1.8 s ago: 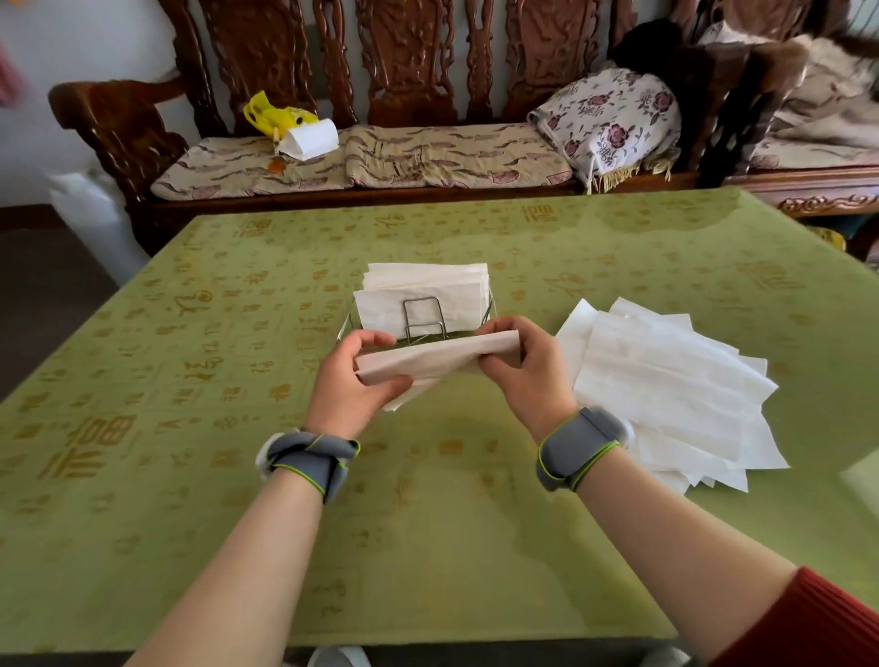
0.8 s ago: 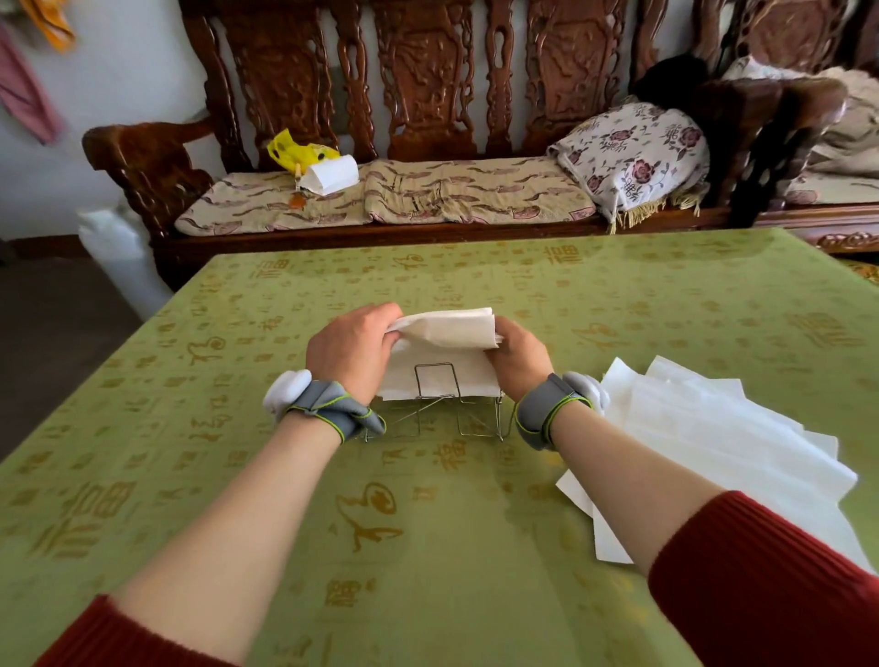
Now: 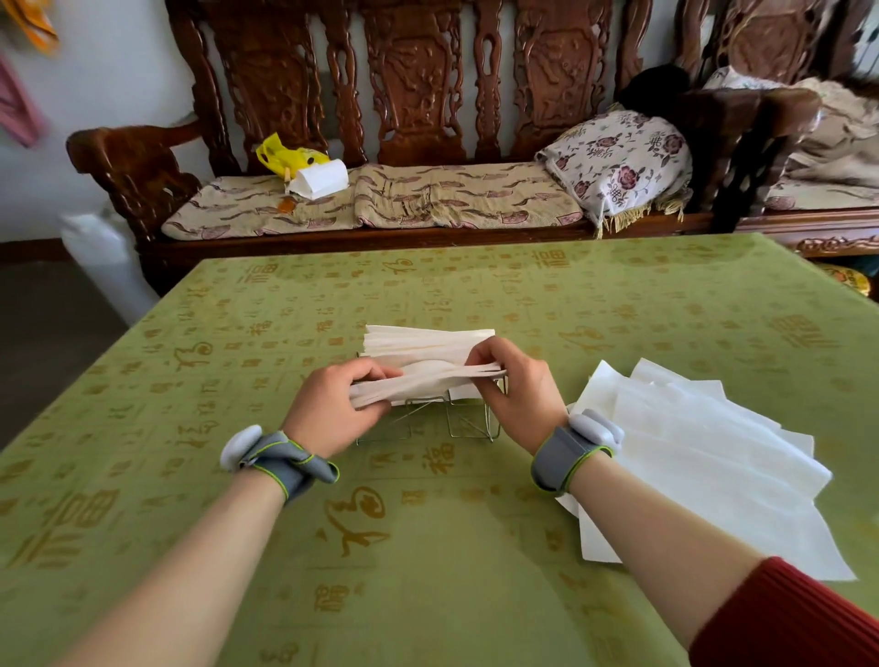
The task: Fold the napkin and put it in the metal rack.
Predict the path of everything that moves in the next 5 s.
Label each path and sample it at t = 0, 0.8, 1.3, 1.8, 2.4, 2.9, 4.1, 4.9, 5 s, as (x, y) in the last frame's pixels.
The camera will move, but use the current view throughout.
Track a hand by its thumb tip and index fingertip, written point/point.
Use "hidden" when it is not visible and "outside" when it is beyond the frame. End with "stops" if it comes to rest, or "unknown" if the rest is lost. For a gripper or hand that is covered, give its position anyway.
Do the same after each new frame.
folded white napkins: (427, 381) (424, 343) (424, 349) (431, 364) (425, 365) (422, 367) (416, 365) (430, 369) (430, 369)
left hand: (387, 405)/(390, 394) (374, 342)/(372, 335) (370, 348)/(372, 337) (377, 364)/(387, 352) (381, 363)/(374, 354) (388, 378)/(386, 354) (378, 351)/(387, 343) (407, 404)/(427, 367) (446, 445)/(468, 417)
right hand: (480, 374)/(470, 366) (483, 345)/(471, 329) (476, 359)/(469, 327) (486, 361)/(465, 338) (472, 372)/(461, 355) (468, 368)/(455, 357) (457, 343)/(456, 338) (508, 391)/(488, 375) (514, 434)/(490, 417)

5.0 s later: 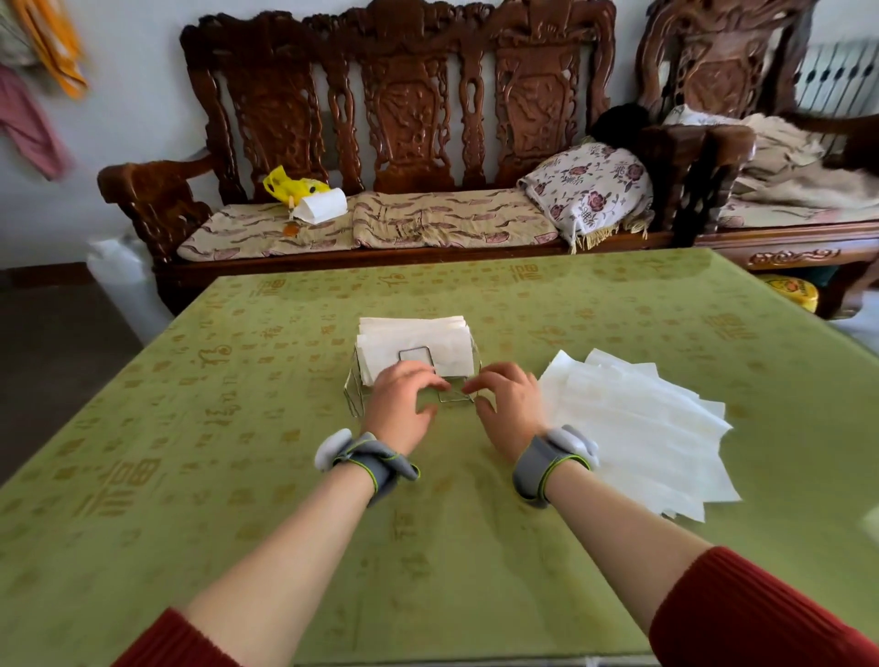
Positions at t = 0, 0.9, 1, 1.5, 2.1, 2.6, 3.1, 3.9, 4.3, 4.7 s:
white paper napkin: hidden (609, 436) (607, 438) (488, 450) (446, 465) (440, 453) (413, 445) (391, 448) stops
white paper napkin: hidden hidden hidden hidden (604, 446) (604, 446) (604, 446) (583, 461) (490, 499) (467, 494)
left hand: (429, 411)/(446, 388) (562, 450)/(572, 430) (559, 437)/(570, 432) (441, 485)/(451, 478) (399, 465)/(397, 437) (438, 495)/(447, 472) (430, 473)/(445, 454) (544, 476)/(539, 448) (449, 532)/(454, 530) (426, 495)/(421, 485)
right hand: (483, 402)/(465, 390) (597, 462)/(588, 416) (599, 452)/(589, 414) (546, 486)/(510, 470) (487, 462)/(493, 409) (465, 485)/(450, 458) (491, 472)/(465, 449) (577, 457)/(559, 447) (530, 511)/(502, 504) (511, 481)/(498, 440)

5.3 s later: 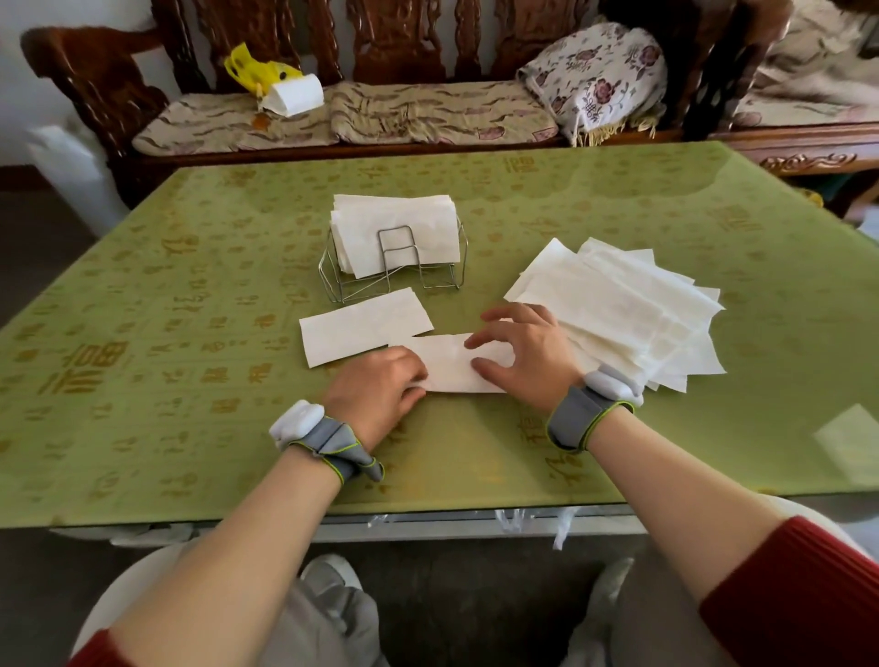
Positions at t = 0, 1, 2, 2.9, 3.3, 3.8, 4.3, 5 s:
white paper napkin: (365, 326) (365, 326) (374, 306) (387, 221) (397, 210) (399, 214) (400, 217) (401, 229)
white paper napkin: (450, 362) (365, 293) (371, 297) (384, 204) (395, 187) (397, 189) (398, 197) (397, 213)
left hand: (416, 392)/(423, 377) (324, 324)/(343, 306) (355, 312)/(341, 288) (345, 239)/(338, 220) (350, 204)/(352, 203) (351, 214)/(352, 209) (347, 218)/(352, 214) (359, 224)/(360, 231)
right hand: (472, 366)/(465, 343) (436, 300)/(387, 284) (420, 297)/(404, 279) (426, 218)/(421, 196) (442, 204)/(452, 195) (444, 210)/(450, 198) (449, 211)/(454, 202) (434, 233)/(438, 223)

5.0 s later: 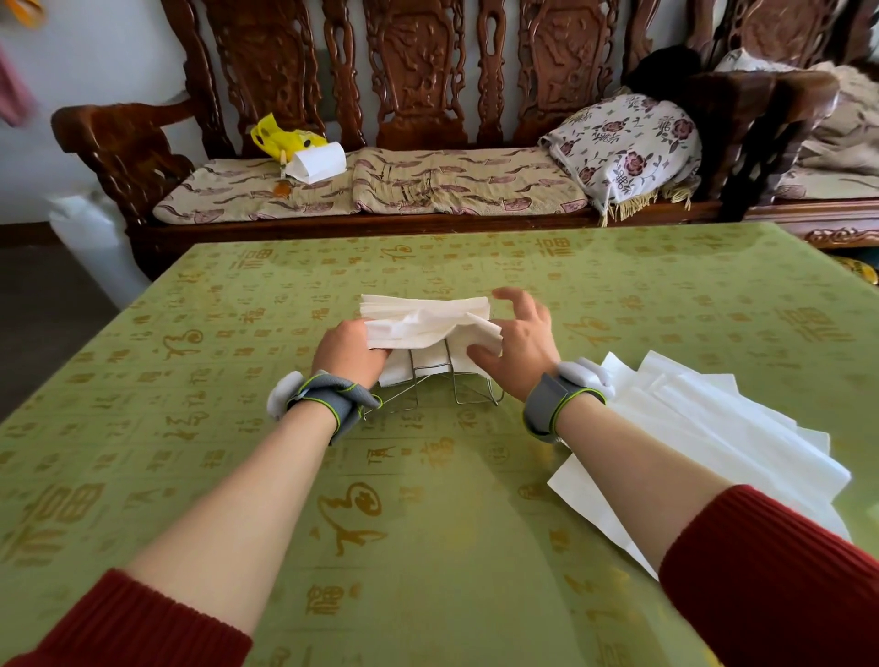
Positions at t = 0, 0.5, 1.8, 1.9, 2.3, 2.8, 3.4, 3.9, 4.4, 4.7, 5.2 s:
white paper napkin: (431, 344) (436, 391) (420, 389) (416, 389) (414, 392) (420, 386) (416, 382) (419, 388) (416, 385) (424, 369) (417, 382)
white paper napkin: (429, 330) (433, 377) (420, 371) (416, 374) (414, 377) (420, 372) (416, 368) (419, 373) (416, 370) (424, 354) (417, 367)
left hand: (383, 341)/(385, 348) (389, 405)/(398, 385) (372, 380)/(369, 382) (367, 378)/(368, 379) (360, 377)/(370, 371) (374, 374)/(371, 374) (364, 363)/(361, 366) (375, 391)/(375, 367) (368, 402)/(371, 378) (366, 359)/(375, 357) (377, 383)/(379, 373)
right hand: (471, 352)/(475, 336) (479, 414)/(501, 413) (456, 380)/(462, 371) (450, 377)/(453, 368) (456, 395)/(469, 390) (465, 351)/(466, 366) (467, 344)/(471, 360) (461, 382)/(469, 373) (461, 386)/(465, 370) (479, 367)/(466, 359) (459, 361)/(449, 353)

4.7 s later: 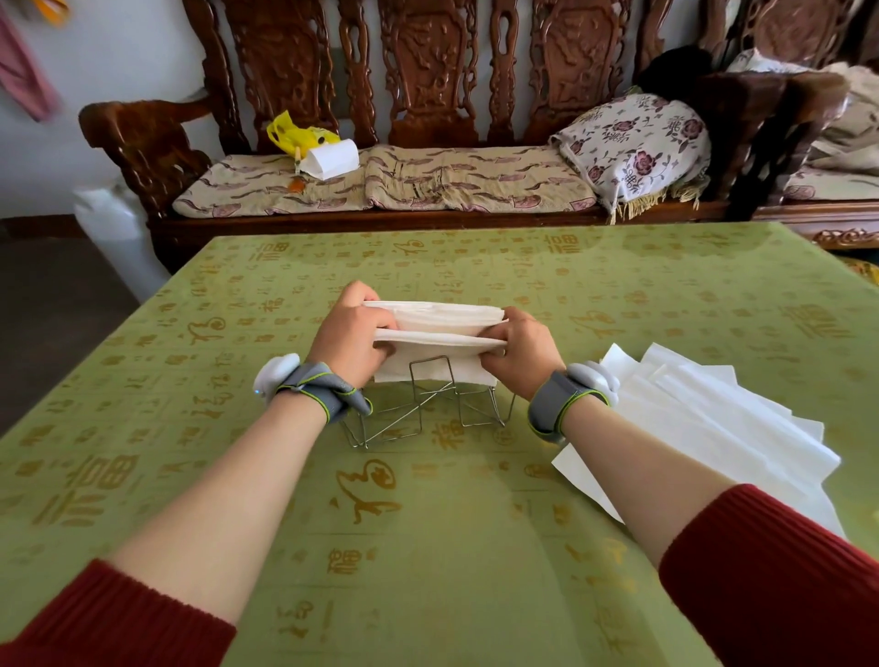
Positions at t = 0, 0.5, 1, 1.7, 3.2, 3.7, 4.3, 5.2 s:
white paper napkin: (437, 355) (430, 367) (431, 366) (419, 349) stops
white paper napkin: hidden hidden hidden (677, 435) (639, 453) (511, 491) (473, 473) (417, 461)
left hand: (383, 345)/(390, 343) (392, 368)/(394, 359) (381, 359)/(382, 322) (378, 350)/(348, 324) (578, 439)/(608, 420) (459, 506)/(463, 505) (482, 519)/(488, 500) (712, 515)/(721, 477)
right hand: (489, 354)/(476, 347) (470, 348)/(460, 341) (479, 354)/(470, 322) (481, 366)/(489, 357) (661, 443)/(641, 439) (527, 510)/(521, 478) (521, 493)/(494, 470) (795, 497)/(717, 433)

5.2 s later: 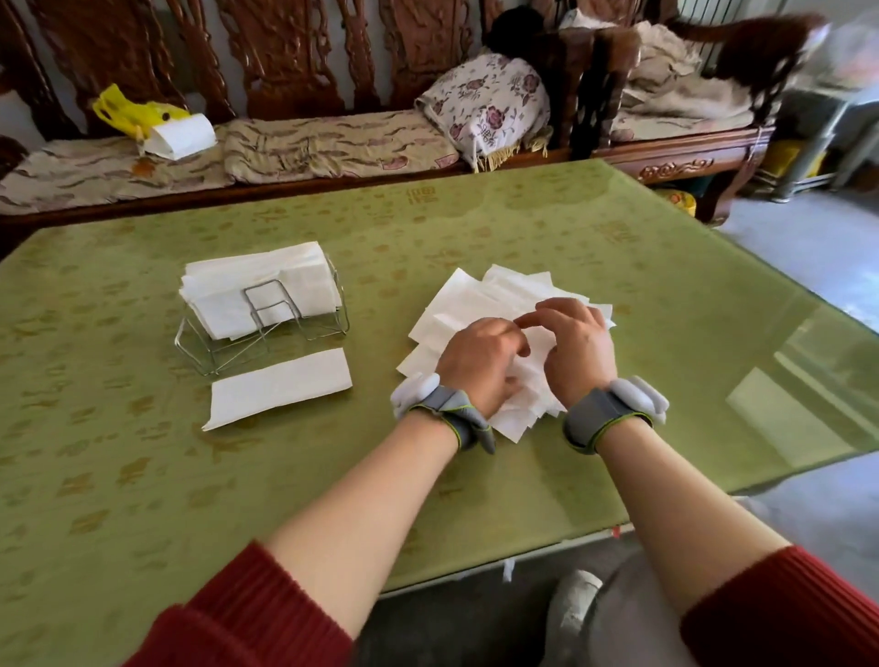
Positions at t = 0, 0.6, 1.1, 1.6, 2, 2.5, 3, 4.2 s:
white paper napkin: (508, 327) (525, 333) (447, 342) (321, 375) (254, 370) (245, 383) (254, 401) (254, 401)
white paper napkin: hidden hidden hidden (504, 341) (504, 341) (504, 341) (504, 341) (429, 380)
left hand: (520, 381)/(524, 351) (510, 327)/(501, 333) (393, 318)/(391, 333) (289, 375)/(271, 350) (218, 379)/(233, 371) (226, 398)/(241, 386) (384, 387)/(396, 364) (372, 416)/(395, 398)
right hand: (574, 353)/(521, 319) (548, 341)/(527, 321) (479, 328)/(456, 321) (400, 332)/(368, 340) (338, 354)/(341, 312) (343, 361)/(320, 352) (425, 346)/(397, 325) (436, 347)/(427, 359)

